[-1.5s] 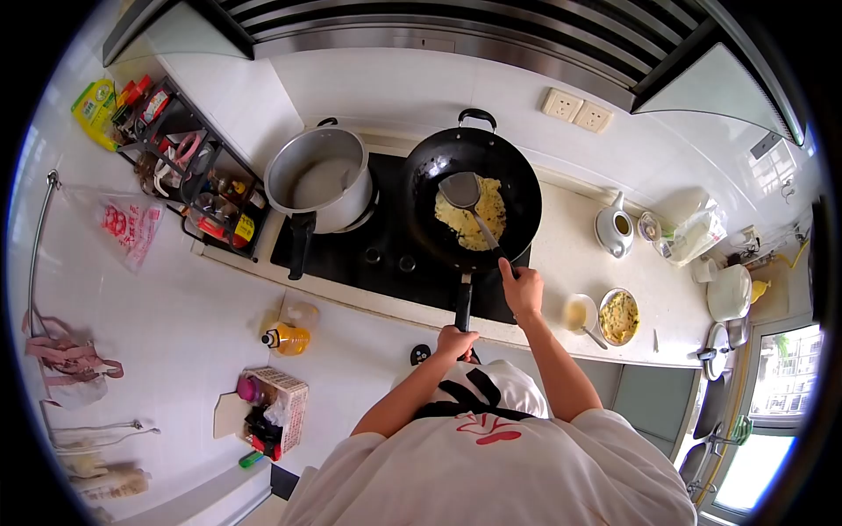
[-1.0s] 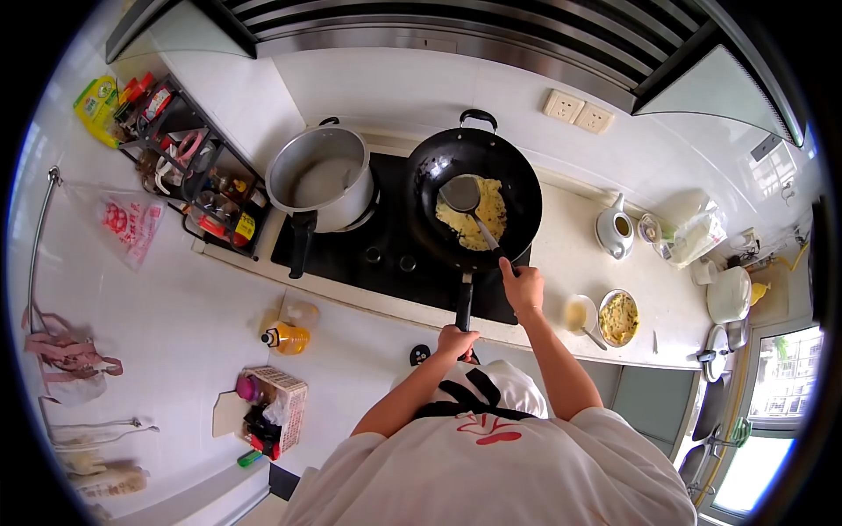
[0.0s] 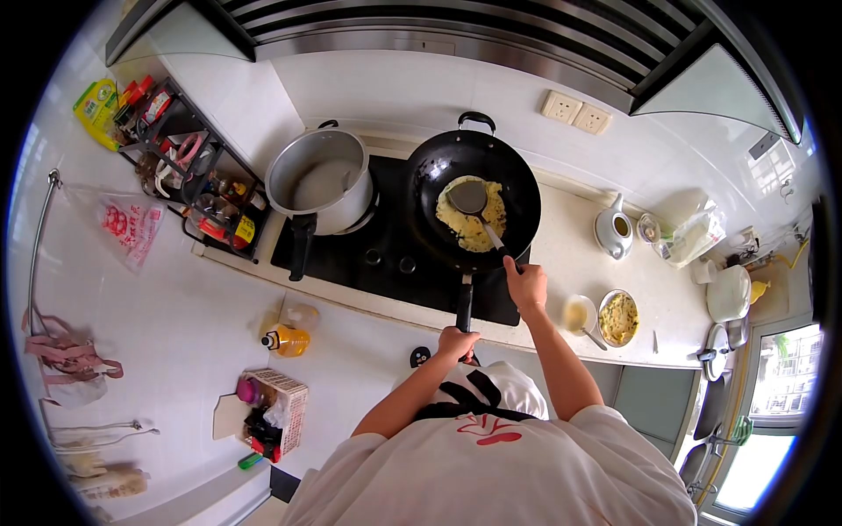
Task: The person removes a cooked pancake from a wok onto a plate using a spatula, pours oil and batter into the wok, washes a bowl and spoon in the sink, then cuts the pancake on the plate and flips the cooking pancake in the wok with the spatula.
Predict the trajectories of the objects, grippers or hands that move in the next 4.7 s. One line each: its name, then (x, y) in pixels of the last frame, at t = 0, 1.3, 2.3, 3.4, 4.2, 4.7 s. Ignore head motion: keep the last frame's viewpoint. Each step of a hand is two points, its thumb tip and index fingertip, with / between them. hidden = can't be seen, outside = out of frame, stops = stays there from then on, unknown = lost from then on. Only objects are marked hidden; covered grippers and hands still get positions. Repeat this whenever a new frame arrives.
metal spatula with black handle: (491, 231) (507, 249) (507, 247) (486, 236) (494, 230) (498, 237)
right hand: (508, 257)/(516, 280) (529, 276)/(538, 299) (526, 267)/(534, 288) (508, 261)/(519, 281) (516, 258)/(526, 281) (516, 262)/(525, 287)

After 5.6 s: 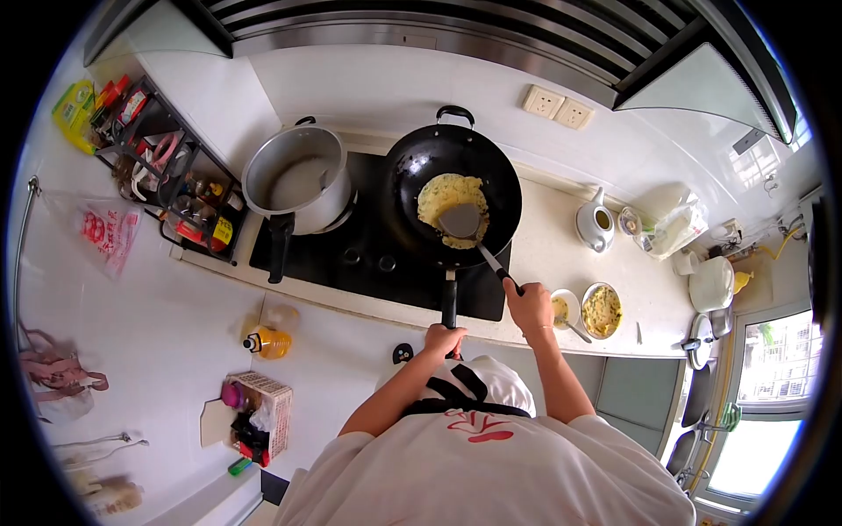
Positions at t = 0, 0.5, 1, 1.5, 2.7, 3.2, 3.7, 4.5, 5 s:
black wok: (451, 193) (450, 195) (449, 195) (450, 195) (451, 195) (451, 195) (453, 197) (482, 212) (509, 239)
metal spatula with black handle: (489, 256) (518, 232) (513, 239) (485, 244) (503, 234) (530, 220) (516, 244) (486, 280) (521, 316)
large scallion pancake: (451, 208) (451, 208) (451, 208) (449, 208) (446, 197) (446, 197) (446, 197) (480, 200) (497, 249)
small pancake piece: hidden hidden hidden hidden hidden (479, 194) (479, 194) (526, 214) (555, 252)
left hand: (466, 330)/(458, 340) (465, 330)/(457, 341) (464, 329)/(458, 340) (466, 329)/(460, 340) (468, 326)/(461, 340) (466, 325)/(459, 337) (459, 316)/(452, 324) (443, 367)/(434, 373) (452, 377)/(443, 382)
right hand: (507, 280)/(519, 302) (548, 244)/(569, 254) (547, 221)/(549, 218) (505, 263)/(523, 285) (527, 289)/(538, 285) (561, 220)/(576, 235) (551, 245)/(557, 265) (485, 333)/(477, 358) (535, 370)/(521, 395)

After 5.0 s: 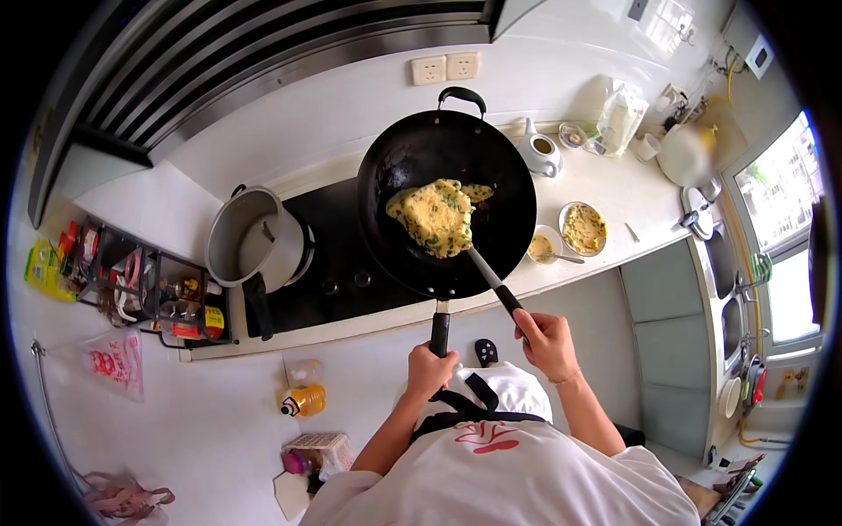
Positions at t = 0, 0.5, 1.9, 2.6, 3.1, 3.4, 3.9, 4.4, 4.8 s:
black wok: (447, 204) (496, 213) (442, 225) (464, 217) (527, 192) (540, 180) (539, 191) (541, 191) (522, 207)
metal spatula with black handle: (482, 266) (625, 251) (640, 229) (628, 221) (593, 251) (616, 258) (592, 259) (581, 208) (620, 217)
large scallion pancake: (433, 217) (565, 199) (583, 229) stops
small pancake piece: (479, 192) hidden (505, 205) (523, 201) (567, 187) (587, 180) (582, 188) (594, 139) (629, 154)
left hand: (456, 353)/(450, 361) (492, 353)/(481, 354) (473, 362)/(461, 363) (481, 362)/(472, 364) (514, 332)/(503, 341) (526, 322)/(515, 331) (523, 327)/(512, 338) (525, 338)/(513, 346) (513, 343)/(502, 351)
right hand: (519, 310)/(520, 339) (653, 296)/(648, 327) (653, 245)/(661, 254) (664, 263)/(659, 282) (634, 266)/(643, 281) (647, 289)/(639, 285) (619, 285)/(614, 295) (592, 258)/(593, 264) (635, 268)/(629, 279)

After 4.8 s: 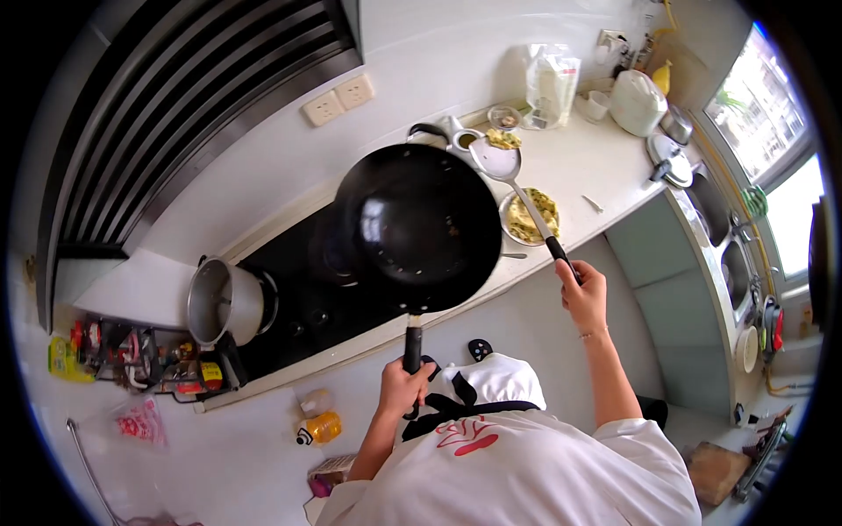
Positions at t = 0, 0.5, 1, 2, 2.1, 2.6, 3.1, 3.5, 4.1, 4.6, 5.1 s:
black wok: (418, 227) (369, 267) (340, 266) (302, 235) (296, 236) (317, 245) (329, 240) (327, 234) stops
metal spatula with black handle: (530, 208) (565, 222) (384, 260) (323, 270) (318, 273) (337, 273) (345, 269) (342, 256) stops
white ceramic oil pot: (466, 141) (466, 141) (466, 141) (469, 142) (468, 141) (470, 138) (417, 152) (383, 194) (379, 200) (417, 170) (469, 133)
left hand: (433, 365)/(425, 373) (397, 389)/(389, 395) (363, 390)/(354, 393) (399, 376)/(383, 380) (401, 378)/(384, 383) (409, 360)/(396, 366) (395, 348)/(385, 351) (383, 331)/(375, 335) (326, 326)/(350, 328) (319, 326)/(303, 310) (324, 318)/(312, 316)
right hand: (559, 263)/(559, 275) (581, 263)/(593, 263) (414, 312)/(425, 323) (480, 155)/(477, 167) (478, 153)/(476, 167) (488, 147)/(491, 161) (448, 135)/(464, 154) (409, 169)/(425, 186) (420, 172)/(429, 180) (462, 164)/(477, 174) (502, 136)/(506, 143)

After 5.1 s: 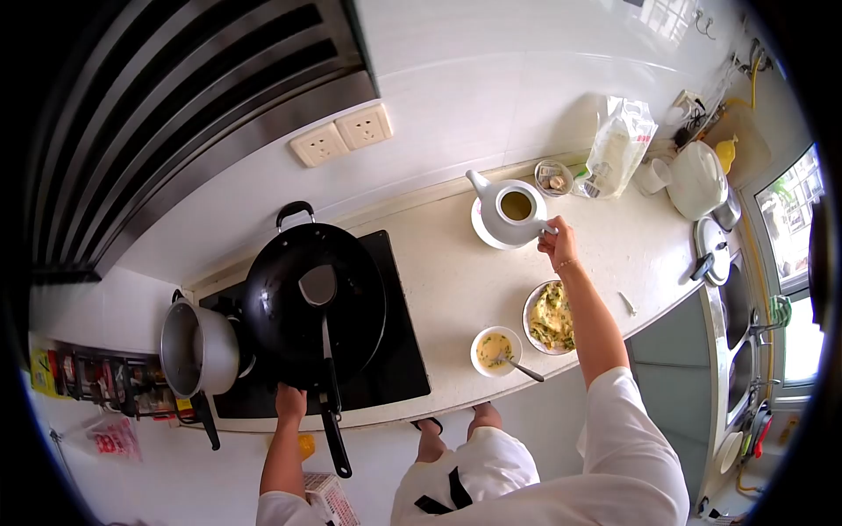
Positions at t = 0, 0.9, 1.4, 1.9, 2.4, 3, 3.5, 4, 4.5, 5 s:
metal spatula with black handle: (325, 337) (325, 337) (311, 331) (296, 386) (285, 373) (272, 374) (245, 379) (267, 395) (276, 399) (284, 397)
small blue-and-white batter bowl: (496, 351) (496, 351) (496, 351) (496, 351) (496, 351) (496, 351) (496, 351) (494, 349) (480, 330) (345, 285)
metal spoon: (524, 370) (524, 370) (524, 370) (524, 370) (524, 370) (519, 367) (513, 359) (507, 360) (493, 338) (361, 285)
left hand: (304, 386)/(291, 380) (312, 417)/(326, 429) (294, 367)/(311, 385) (268, 430)/(274, 447) (263, 411)/(270, 430) (265, 419)/(268, 432) (259, 455)/(264, 457) (275, 464)/(287, 467) (280, 469)/(291, 474) (284, 470)/(294, 473)
right hand: (552, 219)/(554, 231) (531, 221)/(530, 232) (559, 362)/(570, 350) (559, 397)/(573, 386) (563, 390)/(577, 381) (531, 372)/(544, 360) (509, 360)/(512, 371) (506, 367)/(504, 377) (500, 348)/(496, 359) (368, 300)/(378, 312)

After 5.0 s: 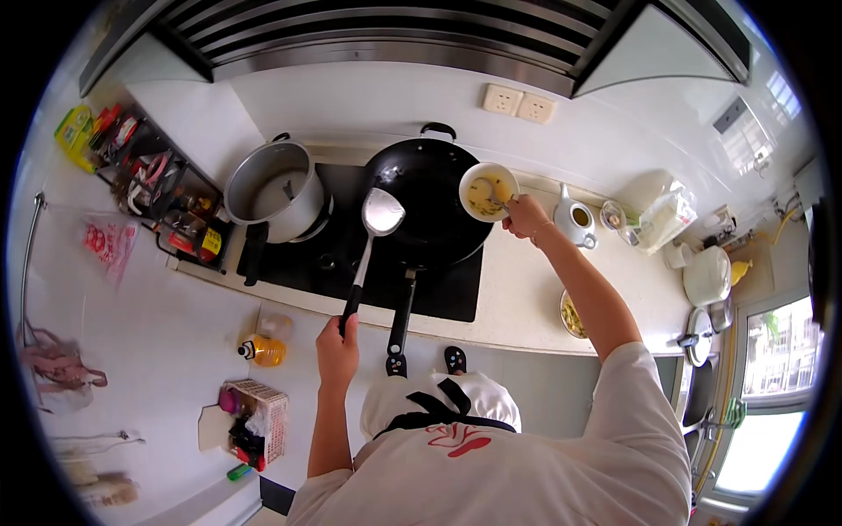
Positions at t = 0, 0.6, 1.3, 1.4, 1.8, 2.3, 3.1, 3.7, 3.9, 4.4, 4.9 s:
metal spatula with black handle: (364, 262) (357, 262) (362, 258) (363, 258) (362, 256) (362, 261) (364, 274) (365, 279) (364, 280) (365, 279) (373, 277)
small blue-and-white batter bowl: (488, 192) (433, 188) (432, 170) (431, 165) (428, 144) (430, 129) (434, 133) (439, 137) (438, 137) (439, 157) (433, 187)
metal spoon: (497, 199) (444, 190) hidden hidden hidden hidden hidden hidden hidden hidden hidden
right hand: (506, 208)/(506, 220) (451, 188)/(458, 190) (454, 179)/(458, 157) (455, 175)/(458, 150) (457, 160)/(457, 129) (463, 147)/(460, 110) (470, 152)/(467, 113) (475, 159)/(473, 117) (476, 159)/(473, 118) (473, 177)/(471, 139) (461, 203)/(459, 169)

